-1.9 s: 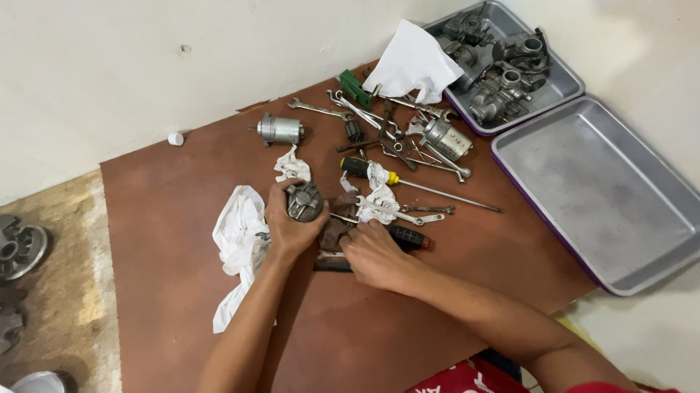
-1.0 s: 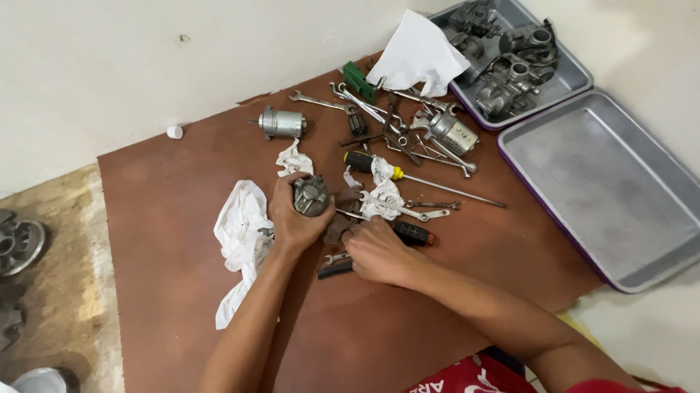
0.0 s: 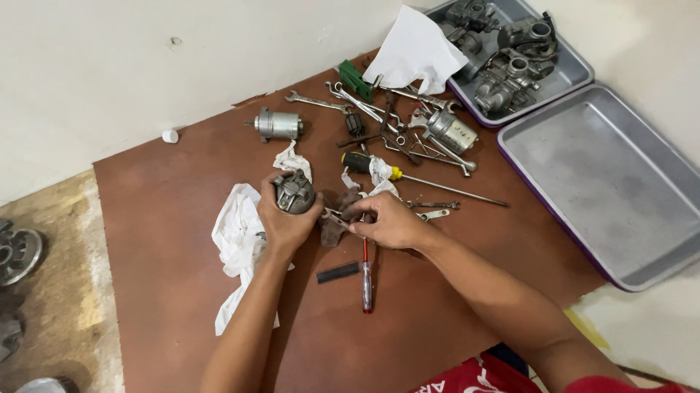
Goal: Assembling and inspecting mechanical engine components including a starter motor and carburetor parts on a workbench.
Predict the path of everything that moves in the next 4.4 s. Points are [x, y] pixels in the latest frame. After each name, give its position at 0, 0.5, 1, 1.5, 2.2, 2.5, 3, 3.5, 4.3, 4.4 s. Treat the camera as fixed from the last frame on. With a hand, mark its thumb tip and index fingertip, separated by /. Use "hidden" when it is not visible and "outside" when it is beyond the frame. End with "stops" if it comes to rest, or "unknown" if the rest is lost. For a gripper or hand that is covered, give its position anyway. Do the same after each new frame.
gray metal starter motor: [293, 192] [291, 192] [291, 194] [294, 194] [307, 198] [319, 199] [323, 202] [325, 202] [292, 190] [288, 190]
silver open-end wrench: [346, 225] [349, 213] [356, 207] [359, 197] [324, 247] [318, 249] [310, 251] [305, 244] [332, 217] [331, 214]
left hand: [319, 194]/[288, 171] [318, 195]/[285, 172] [318, 194]/[286, 172] [320, 195]/[287, 172] [330, 201]/[299, 174] [336, 205]/[311, 178] [332, 202]/[315, 179] [327, 203]/[318, 178] [325, 189]/[281, 169] [318, 190]/[274, 167]
right hand: [354, 230]/[346, 221] [355, 221]/[347, 211] [355, 216]/[349, 203] [362, 204]/[358, 190] [322, 244]/[316, 242] [317, 243]/[315, 240] [311, 246]/[310, 247] [306, 238]/[304, 244] [331, 223]/[321, 231] [329, 215]/[317, 215]

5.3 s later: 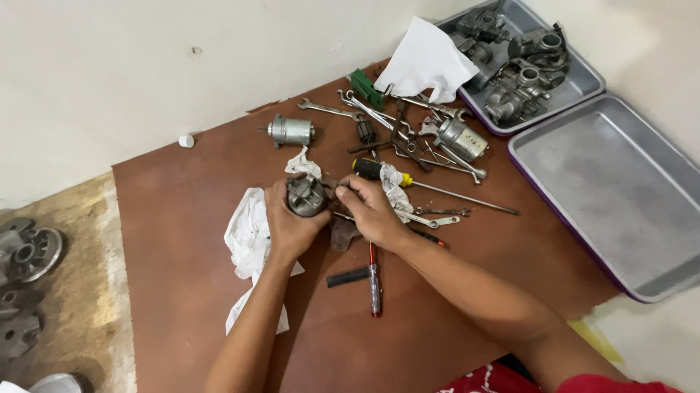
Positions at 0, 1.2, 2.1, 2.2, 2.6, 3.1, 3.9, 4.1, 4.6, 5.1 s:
gray metal starter motor: [305, 196] [310, 201] [323, 207] [324, 207] [324, 207] [325, 204] [324, 203] stops
silver open-end wrench: [339, 192] [335, 237] [333, 244] [332, 245] [334, 244] [341, 240] [343, 234] [342, 231] [349, 200] [365, 196]
left hand: [329, 214]/[305, 172] [329, 212]/[305, 183] [334, 209]/[317, 187] [335, 207]/[318, 186] [335, 207]/[319, 185] [342, 214]/[319, 187] [344, 211]/[317, 182] [339, 211]/[310, 183] [339, 222]/[318, 184] [338, 213]/[316, 180]
right hand: [339, 190]/[332, 197] [329, 226]/[325, 232] [332, 234]/[326, 238] [332, 236]/[326, 239] [336, 232]/[329, 236] [340, 227]/[330, 232] [341, 219]/[335, 234] [338, 218]/[335, 236] [349, 210]/[345, 203] [357, 201]/[351, 196]

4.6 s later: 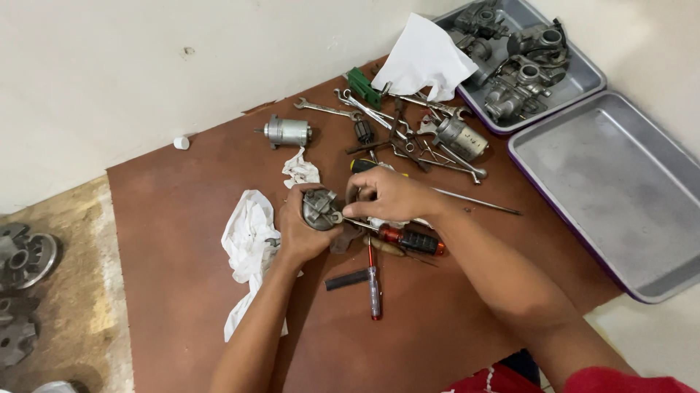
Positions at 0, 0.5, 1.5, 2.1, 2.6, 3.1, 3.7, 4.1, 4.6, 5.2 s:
silver open-end wrench: [352, 204] [368, 200] [357, 226] [360, 210] [360, 210] [355, 251] [331, 245] [360, 225] [354, 195] [371, 200]
left hand: [342, 226]/[320, 188] [341, 217]/[318, 183] [341, 220]/[313, 183] [349, 218]/[318, 187] [346, 219]/[316, 186] [340, 221]/[317, 185] [331, 214]/[317, 185] [336, 217]/[311, 182] [339, 216]/[313, 183] [347, 230]/[331, 191]
right hand: [352, 215]/[348, 207] [360, 205]/[354, 200] [351, 215]/[346, 223] [339, 219]/[344, 207] [342, 217]/[339, 208] [347, 241]/[341, 246] [334, 233]/[328, 237] [354, 219]/[348, 224] [352, 194]/[354, 199] [373, 207]/[368, 204]

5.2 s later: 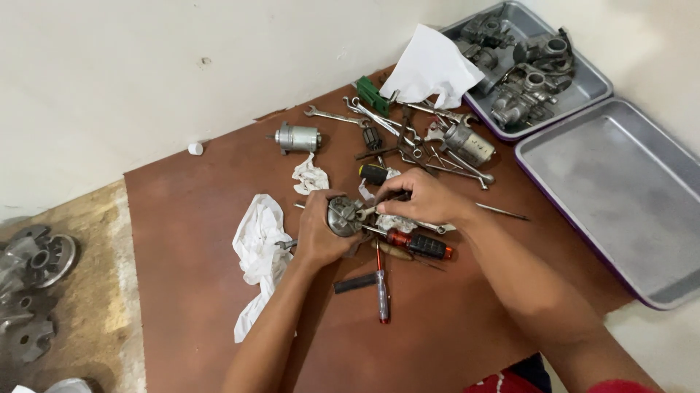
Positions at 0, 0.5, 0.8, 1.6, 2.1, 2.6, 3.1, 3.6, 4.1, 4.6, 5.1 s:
gray metal starter motor: [343, 216] [342, 215] [343, 216] [335, 210] [339, 212] [331, 209] [333, 210] [332, 210] [329, 210] [322, 203] [325, 205]
silver open-end wrench: [382, 203] [374, 256] [361, 257] [373, 203] [374, 206] [364, 220] [366, 226] [365, 226] [364, 226] [369, 232] [362, 239]
left hand: [358, 233]/[343, 195] [358, 230]/[340, 194] [357, 230]/[341, 196] [356, 225]/[331, 191] [360, 229]/[337, 191] [358, 219]/[329, 189] [352, 226]/[330, 190] [354, 224]/[331, 189] [353, 224]/[329, 190] [347, 213]/[319, 187] [350, 215]/[321, 185]
right hand: [384, 210]/[379, 207] [374, 248]/[364, 245] [363, 248]/[355, 244] [375, 202]/[370, 203] [375, 204]/[385, 201] [353, 223]/[352, 209] [354, 217]/[349, 214] [351, 221]/[349, 214] [353, 223]/[347, 207] [368, 228]/[360, 227] [361, 237]/[356, 236]

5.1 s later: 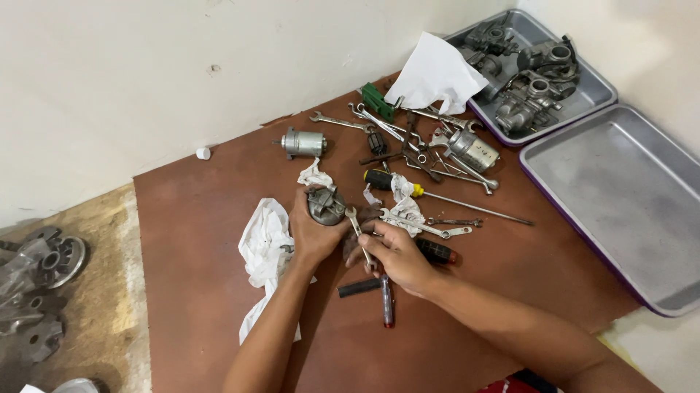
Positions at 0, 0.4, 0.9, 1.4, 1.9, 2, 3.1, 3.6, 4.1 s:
silver open-end wrench: [361, 239] [351, 245] [345, 243] [337, 241] [336, 241] [338, 242] [371, 198] [381, 225] [361, 248]
left hand: [350, 215]/[321, 186] [351, 217]/[322, 189] [349, 215]/[325, 188] [347, 214]/[330, 189] [345, 211]/[331, 189] [347, 213]/[331, 191] [352, 220]/[329, 187] [354, 220]/[332, 188] [356, 225]/[336, 191]
right hand: [360, 238]/[355, 236] [351, 244]/[345, 242] [344, 240]/[338, 241] [335, 236]/[330, 234] [334, 239]/[328, 234] [335, 238]/[329, 236] [368, 199]/[363, 200] [381, 220]/[374, 214] [361, 244]/[354, 240]

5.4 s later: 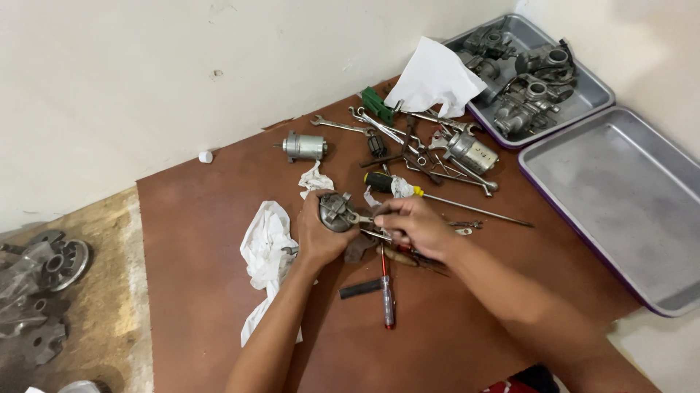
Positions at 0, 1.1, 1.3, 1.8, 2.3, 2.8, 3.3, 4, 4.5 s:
gray metal starter motor: [336, 212] [334, 214] [334, 211] [333, 208] [335, 208] [330, 208] [324, 204] [330, 207] [325, 203]
silver open-end wrench: [378, 223] [372, 215] [381, 207] [370, 213] [368, 213] [367, 204] [361, 211] [371, 203] [356, 207]
left hand: [357, 229]/[333, 192] [356, 229]/[331, 194] [355, 225]/[331, 191] [357, 220]/[328, 189] [359, 218]/[331, 192] [353, 220]/[325, 191] [350, 215]/[322, 187] [352, 221]/[327, 191] [350, 214]/[321, 188]
right hand: [378, 219]/[376, 219] [368, 219]/[362, 212] [369, 208]/[368, 199] [356, 216]/[351, 210] [362, 217]/[350, 208] [361, 217]/[353, 200] [361, 216]/[353, 209] [367, 207]/[359, 197] [359, 208]/[351, 203]

